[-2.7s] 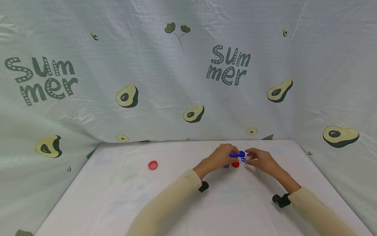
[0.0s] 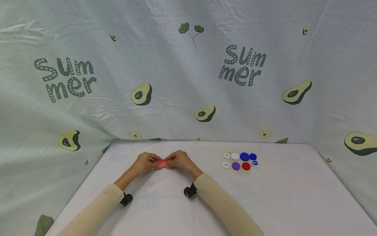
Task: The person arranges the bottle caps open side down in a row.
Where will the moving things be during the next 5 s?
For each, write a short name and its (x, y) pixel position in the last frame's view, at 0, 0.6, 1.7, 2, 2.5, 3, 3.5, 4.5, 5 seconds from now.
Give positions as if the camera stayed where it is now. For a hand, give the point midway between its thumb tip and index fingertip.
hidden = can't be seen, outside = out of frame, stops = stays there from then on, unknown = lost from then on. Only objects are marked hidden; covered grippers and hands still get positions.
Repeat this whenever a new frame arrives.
pink bottle cap: (162, 163) (163, 162) (172, 160) (174, 160) (183, 165) (191, 166) (198, 168) (208, 168) (216, 165)
left hand: (159, 164) (158, 162) (168, 160) (171, 160) (180, 165) (187, 166) (193, 168) (205, 168) (211, 165)
right hand: (163, 163) (163, 161) (172, 160) (174, 162) (183, 165) (191, 167) (198, 169) (208, 169) (215, 167)

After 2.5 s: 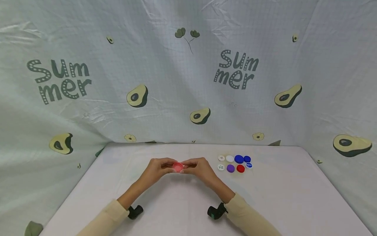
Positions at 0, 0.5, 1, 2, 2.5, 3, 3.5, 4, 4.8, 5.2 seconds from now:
pink bottle cap: (178, 167) (186, 169) (193, 170) (203, 171) (211, 167) (214, 170) (220, 171) (224, 168) (221, 172) (221, 174)
left hand: (175, 168) (183, 168) (189, 171) (200, 170) (206, 167) (211, 171) (217, 172) (220, 168) (216, 169) (216, 173)
right hand: (178, 168) (186, 169) (193, 172) (203, 171) (210, 169) (214, 172) (219, 173) (223, 170) (221, 171) (221, 175)

